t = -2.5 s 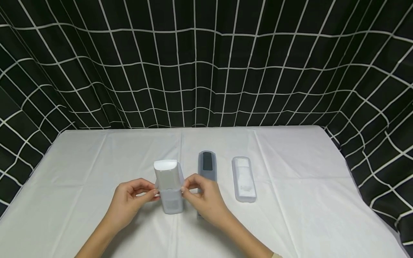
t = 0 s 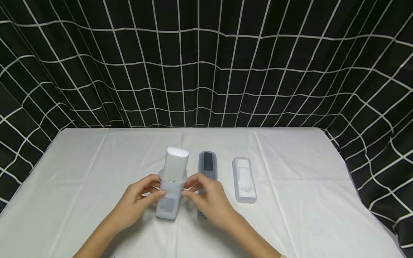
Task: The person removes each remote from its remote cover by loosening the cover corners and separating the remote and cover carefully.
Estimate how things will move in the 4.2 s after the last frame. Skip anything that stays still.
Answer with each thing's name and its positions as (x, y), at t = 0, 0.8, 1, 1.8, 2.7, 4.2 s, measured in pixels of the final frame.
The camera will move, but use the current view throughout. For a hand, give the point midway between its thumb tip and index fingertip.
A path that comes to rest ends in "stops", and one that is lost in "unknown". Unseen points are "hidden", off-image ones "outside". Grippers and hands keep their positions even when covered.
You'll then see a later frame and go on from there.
white remote control: (172, 183) (173, 194) (171, 195) (174, 192) (177, 180) (180, 174)
long translucent silicone remote cover: (170, 196) (162, 203) (160, 204) (162, 197) (165, 183) (167, 174)
left hand: (178, 182) (176, 184) (175, 185) (175, 181) (170, 180) (159, 165)
right hand: (195, 184) (202, 173) (202, 173) (204, 178) (209, 173) (211, 171)

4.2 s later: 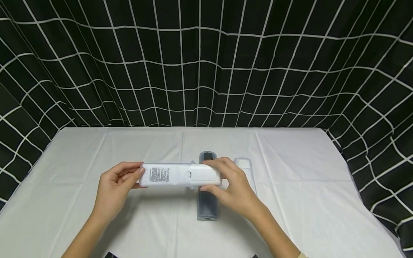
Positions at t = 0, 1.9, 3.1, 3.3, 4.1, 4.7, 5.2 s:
white remote control: (181, 174) (183, 174) (187, 172) (186, 173) (187, 174) (189, 172) (191, 172)
right hand: (211, 172) (213, 171) (218, 168) (218, 169) (218, 171) (219, 169) (221, 169)

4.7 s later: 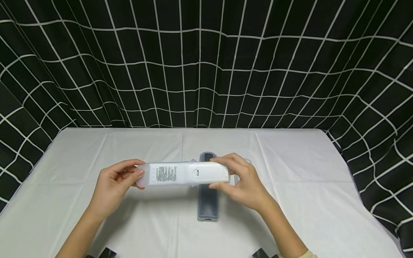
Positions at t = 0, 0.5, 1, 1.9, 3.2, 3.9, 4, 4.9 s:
white remote control: (189, 173) (191, 172) (192, 172) (196, 170) (200, 169) (201, 169) (201, 169) (203, 173)
long translucent silicone remote cover: (167, 174) (166, 174) (164, 173) (163, 172) (161, 171) (160, 171) (160, 171) (160, 179)
left hand: (159, 166) (158, 165) (156, 164) (154, 164) (151, 163) (149, 163) (149, 163) (158, 167)
right hand: (220, 170) (221, 169) (222, 169) (226, 167) (228, 166) stops

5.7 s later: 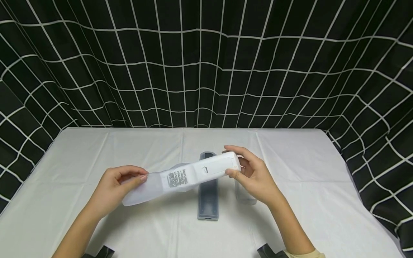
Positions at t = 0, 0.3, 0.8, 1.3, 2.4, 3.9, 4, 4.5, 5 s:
white remote control: (201, 171) (204, 166) (206, 166) (208, 164) (213, 161) (227, 151) (227, 151) (225, 159) (215, 165)
long translucent silicone remote cover: (159, 184) (163, 187) (166, 185) (166, 185) (167, 187) (157, 188) (149, 190) (141, 189) (133, 185)
left hand: (163, 172) (166, 176) (167, 179) (167, 179) (167, 181) (158, 182) (156, 182) (148, 180) (141, 178)
right hand: (233, 158) (239, 151) (241, 151) (244, 149) (249, 146) (261, 138) (262, 137) (258, 139) (246, 141)

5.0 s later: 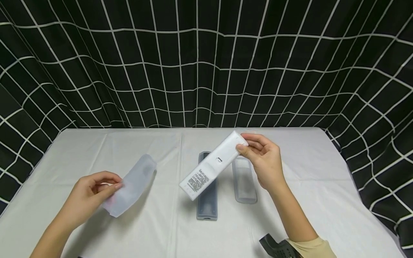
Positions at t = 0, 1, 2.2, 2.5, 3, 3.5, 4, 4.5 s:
white remote control: (214, 165) (203, 177) (186, 183) (180, 183) (174, 185) (173, 187) stops
long translucent silicone remote cover: (131, 186) (111, 181) (85, 184) (80, 185) (79, 191) (77, 195) stops
left hand: (139, 179) (122, 173) (99, 175) (95, 176) (95, 183) (93, 188) (91, 190) (89, 191)
right hand: (244, 140) (228, 147) (204, 148) (198, 149) (190, 151) (190, 153) stops

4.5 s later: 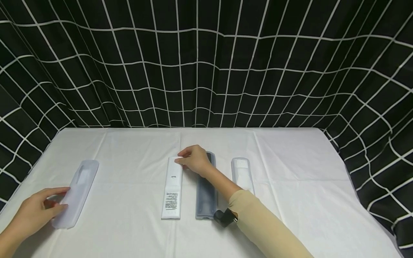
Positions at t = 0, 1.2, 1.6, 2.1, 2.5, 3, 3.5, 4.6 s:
left hand: (88, 190) (117, 175) (138, 166) (161, 159) (178, 155) (198, 154) (207, 150) (210, 151)
right hand: (189, 156) (200, 154) (207, 153) (216, 151) (221, 150) stops

